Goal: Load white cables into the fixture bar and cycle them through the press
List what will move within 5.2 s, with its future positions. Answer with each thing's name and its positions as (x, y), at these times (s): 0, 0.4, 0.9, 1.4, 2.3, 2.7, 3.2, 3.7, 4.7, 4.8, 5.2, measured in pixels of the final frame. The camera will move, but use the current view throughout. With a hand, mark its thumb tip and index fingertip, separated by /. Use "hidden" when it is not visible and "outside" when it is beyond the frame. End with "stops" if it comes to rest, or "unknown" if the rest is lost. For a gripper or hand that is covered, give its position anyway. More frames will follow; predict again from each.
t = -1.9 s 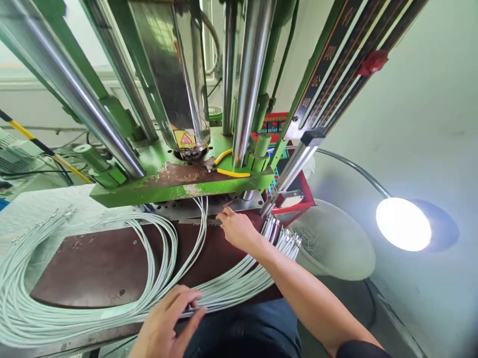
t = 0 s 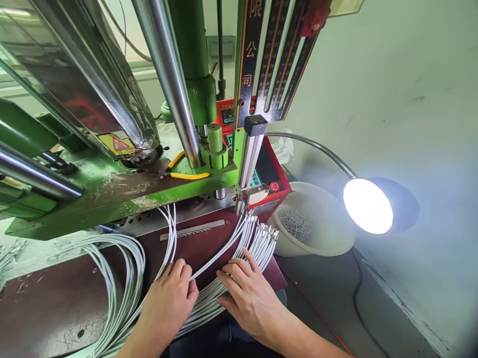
metal fixture bar: (192, 230) (192, 230) (192, 230) (192, 230) (192, 230) (187, 231) (234, 244) (231, 246) (231, 241) stops
bunch of four white cables: (218, 256) (219, 265) (228, 276) (240, 292) (242, 297) (211, 302) (225, 303) (231, 306) (223, 307) (209, 303) (229, 309)
left hand: (185, 279)/(187, 285) (191, 286)/(195, 291) unknown
right hand: (217, 298)/(214, 279) (209, 299)/(216, 281) (216, 321)/(205, 273) (230, 267)/(218, 279) unknown

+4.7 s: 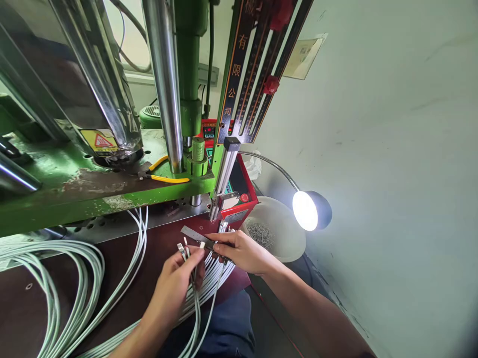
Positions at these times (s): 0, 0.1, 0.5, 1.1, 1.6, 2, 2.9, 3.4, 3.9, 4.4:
bunch of four white cables: (196, 293) (184, 288) (201, 297) (203, 297) (199, 295) (201, 295) (202, 297) (202, 295) stops
left hand: (204, 249)/(200, 262) (194, 242)/(190, 253) (219, 258)/(212, 282) (210, 254)/(207, 263) (205, 251)/(204, 266) (210, 249)/(201, 267) (205, 262)/(200, 260) (204, 261)/(200, 270) (197, 256)/(195, 274) (196, 252)/(194, 271)

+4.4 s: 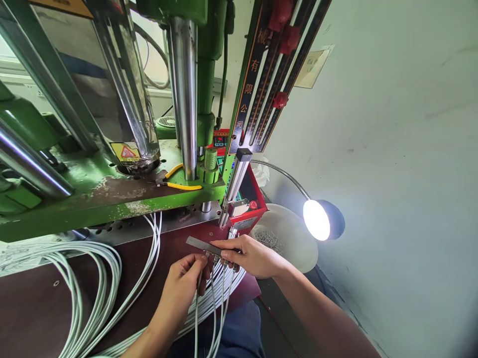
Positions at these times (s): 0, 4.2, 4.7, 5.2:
metal fixture bar: (211, 250) (190, 253) stops
metal fixture bar: hidden (165, 232) (178, 232) (171, 232)
bunch of four white cables: (211, 301) (205, 282) stops
bunch of four white cables with molded plugs: (154, 252) hidden hidden (169, 259)
right hand: (220, 257)/(209, 246) (184, 231)/(184, 229) (189, 232)/(188, 230) (188, 232)/(187, 231)

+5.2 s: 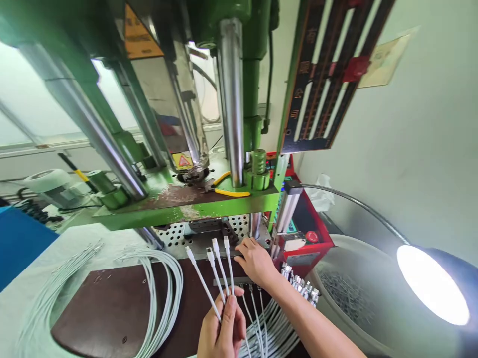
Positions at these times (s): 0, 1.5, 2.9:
metal fixture bar: (238, 281) (238, 281) (234, 238)
bunch of four white cables: (255, 320) (255, 320) (244, 297)
bunch of four white cables with molded plugs: (220, 284) (109, 264) hidden
left hand: (234, 298)/(241, 289) (127, 255)/(125, 269) (258, 319)/(263, 339)
right hand: (237, 258)/(236, 256) (237, 258)/(236, 255) (238, 244)/(238, 241)

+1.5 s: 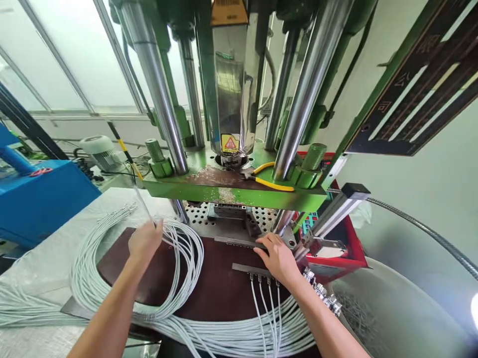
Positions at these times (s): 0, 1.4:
metal fixture bar: (256, 271) (262, 229)
bunch of four white cables: (267, 316) (267, 287)
left hand: (163, 220)/(158, 231) (289, 312)/(286, 331)
right hand: (258, 249)/(258, 247) (271, 236)/(270, 234)

